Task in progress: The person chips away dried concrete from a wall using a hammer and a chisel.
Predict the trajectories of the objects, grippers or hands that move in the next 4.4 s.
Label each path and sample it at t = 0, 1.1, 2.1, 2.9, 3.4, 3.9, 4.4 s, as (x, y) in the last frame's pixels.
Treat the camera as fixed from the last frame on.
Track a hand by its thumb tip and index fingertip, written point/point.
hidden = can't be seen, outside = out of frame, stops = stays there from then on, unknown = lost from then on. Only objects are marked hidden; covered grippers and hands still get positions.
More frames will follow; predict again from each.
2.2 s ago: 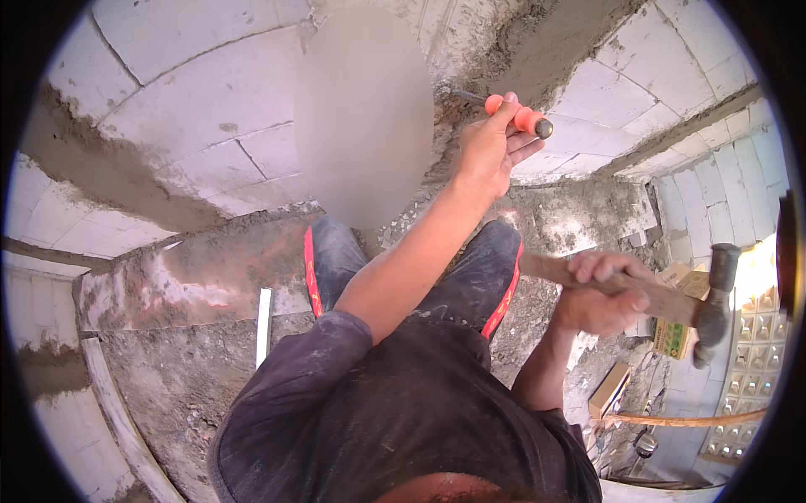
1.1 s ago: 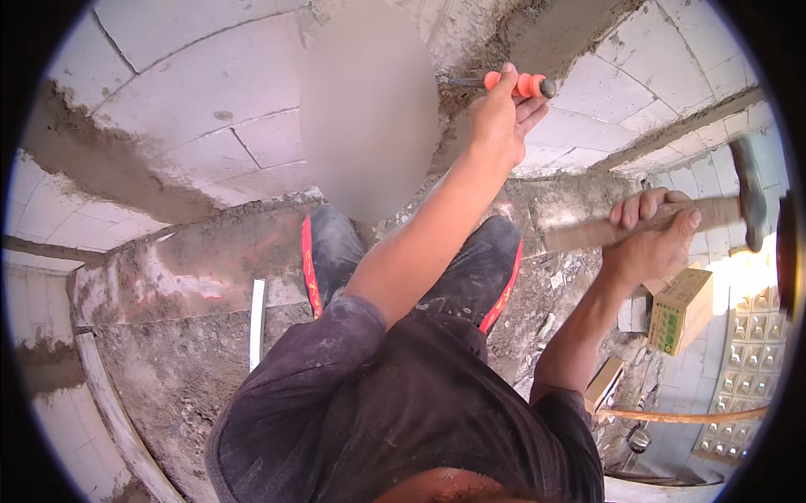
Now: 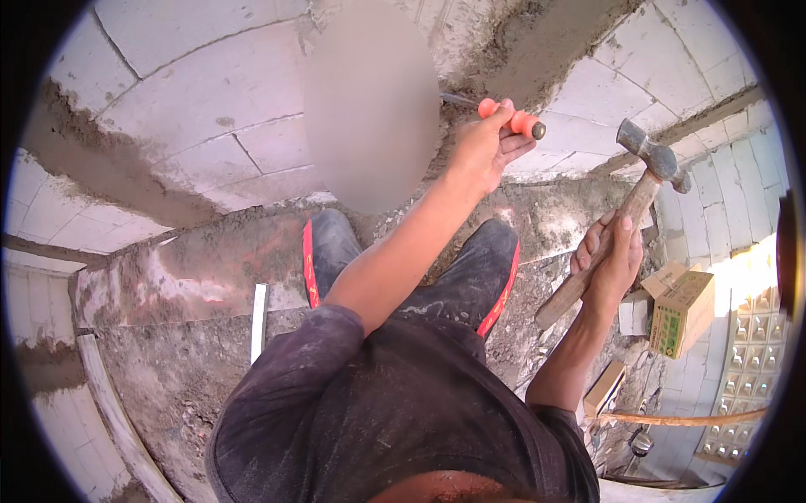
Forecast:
chisel with orange handle: (500, 113) (500, 103) (513, 163) (509, 96) (516, 96) (524, 86) (516, 105)
ball-peen hammer with wooden handle: (626, 219) (582, 180) (622, 224) (589, 213) (664, 256) (658, 227) (629, 209)
left hand: (505, 100)/(515, 114) (509, 86)/(523, 102) (520, 155)/(527, 169) (508, 86)/(529, 102) (517, 82)/(536, 95) (521, 73)/(539, 89) (519, 90)/(536, 105)
right hand: (628, 216)/(607, 222) (602, 183)/(585, 189) (620, 225)/(600, 230) (580, 225)/(566, 223) (651, 249)/(632, 238) (666, 239)/(646, 220) (622, 212)/(604, 211)

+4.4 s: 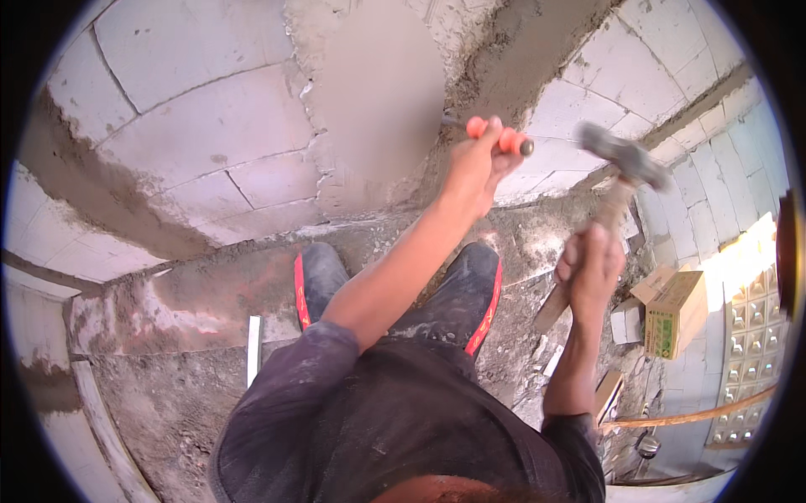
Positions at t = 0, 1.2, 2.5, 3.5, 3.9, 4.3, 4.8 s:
chisel with orange handle: (490, 132) (502, 109) (464, 136) (467, 107) (470, 93) (475, 91) (470, 88)
ball-peen hammer with wooden handle: (603, 219) (580, 203) (600, 263) (672, 278) (681, 238) (684, 220) (631, 174)
left hand: (492, 117)/(509, 130) (510, 96)/(525, 111) (460, 123)/(479, 138) (461, 93)/(488, 105) (466, 78)/(491, 88) (471, 75)/(498, 88) (467, 68)/(495, 81)
right hand: (596, 222)/(579, 223) (600, 221)/(583, 217) (593, 268)/(575, 261) (615, 251)/(594, 253) (670, 217)/(637, 215) (684, 196)/(644, 183) (627, 173)/(612, 175)

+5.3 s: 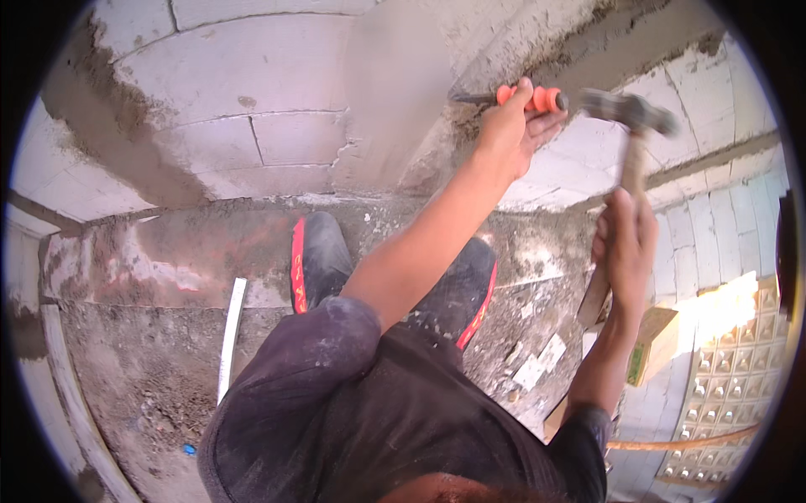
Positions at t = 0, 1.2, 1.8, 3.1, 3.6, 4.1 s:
chisel with orange handle: (516, 97) (517, 101) (507, 89) (385, 246) (507, 180) (512, 145)
ball-peen hammer with wooden handle: (628, 182) (674, 204) (609, 171) (479, 303) (498, 292) (563, 258)
left hand: (526, 77)/(544, 95) (527, 81)/(542, 97) (518, 76)/(534, 92) (396, 256)/(391, 241) (522, 187)/(516, 179) (538, 160)/(531, 150)
right hand: (627, 192)/(613, 199) (681, 195)/(660, 198) (617, 187)/(605, 195) (474, 298)/(469, 306) (492, 287)/(486, 293) (557, 258)/(548, 264)

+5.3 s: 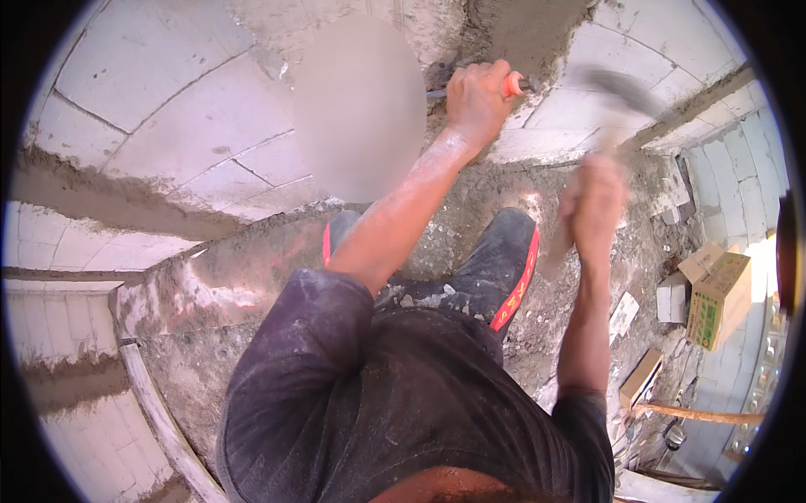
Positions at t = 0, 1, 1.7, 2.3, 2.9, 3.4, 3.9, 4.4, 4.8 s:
chisel with orange handle: (485, 88) (476, 89) (468, 93) (493, 168) (504, 73) (511, 54) (509, 36) (516, 28) (515, 24)
ball-peen hammer with wooden handle: (601, 157) (645, 182) (628, 173) (600, 236) (674, 341) (721, 355) (746, 370) (767, 350) (771, 310)
left hand: (518, 87)/(504, 82) (508, 81)/(496, 78) (499, 83)/(488, 80) (532, 170)/(514, 164) (551, 79)/(535, 80) (562, 49)/(538, 57) (557, 26)/(545, 27) (558, 19)/(547, 18) (563, 16)/(549, 17)
right hand: (621, 165)/(609, 166) (627, 174)/(606, 179) (615, 166)/(598, 175) (600, 234)/(581, 239) (665, 343)/(646, 297) (705, 348)/(692, 304) unknown

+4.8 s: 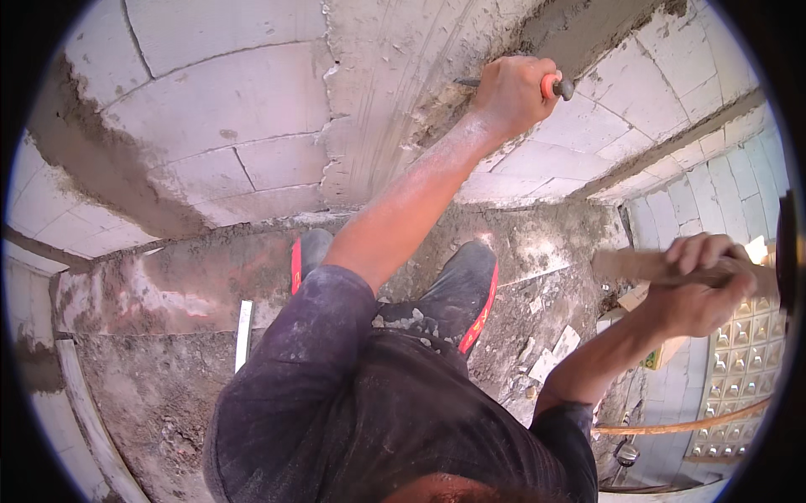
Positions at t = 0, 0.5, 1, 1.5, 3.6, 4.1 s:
chisel with orange handle: (520, 86) (512, 87) (487, 157) (467, 128) stops
ball-peen hammer with wooden handle: (708, 273) (696, 250) (595, 246) (648, 299) (632, 254) (590, 246)
left hand: (558, 86)/(547, 85) (548, 93)/(541, 87) (519, 157)/(506, 158) (506, 123)/(488, 131) (496, 132)/(494, 128) (494, 132)/(485, 128)
right hand: (722, 268)/(709, 240) (702, 232)/(686, 214) (580, 251)/(572, 253) (636, 280)/(620, 256) (616, 240)/(595, 232) (574, 232)/(561, 226)

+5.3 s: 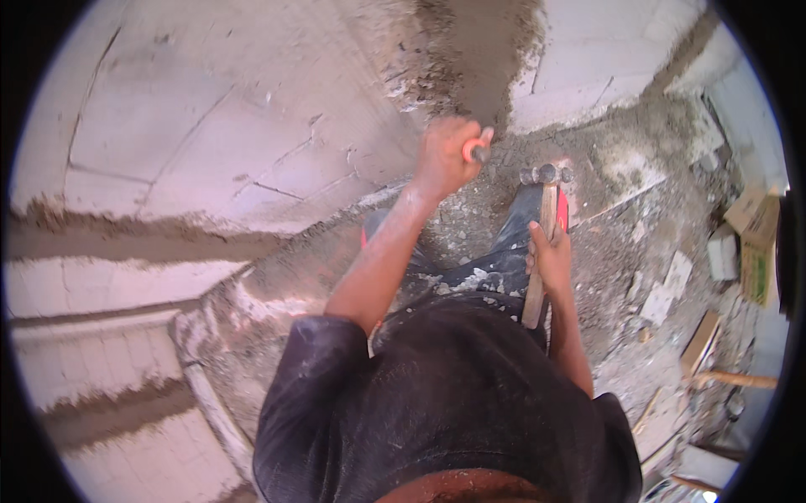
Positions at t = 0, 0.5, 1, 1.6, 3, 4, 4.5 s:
chisel with orange handle: (463, 148) (450, 103) (447, 100) (453, 84) (460, 90) (464, 74) (502, 101)
ball-peen hammer with wooden handle: (547, 226) (576, 191) (603, 248) (546, 134) (640, 136) (595, 134) (620, 150)
left hand: (491, 138)/(471, 147) (478, 81)/(468, 97) (469, 74)/(460, 92) (474, 69)/(466, 62) (485, 67)/(476, 78) (482, 56)/(477, 56) (519, 79)/(517, 85)
right hand: (532, 224)/(537, 232) (562, 204)/(561, 214) (551, 208)/(544, 184) (543, 142)/(550, 165) (630, 132)/(618, 140) (583, 136)/(580, 149) (601, 156)/(595, 170)

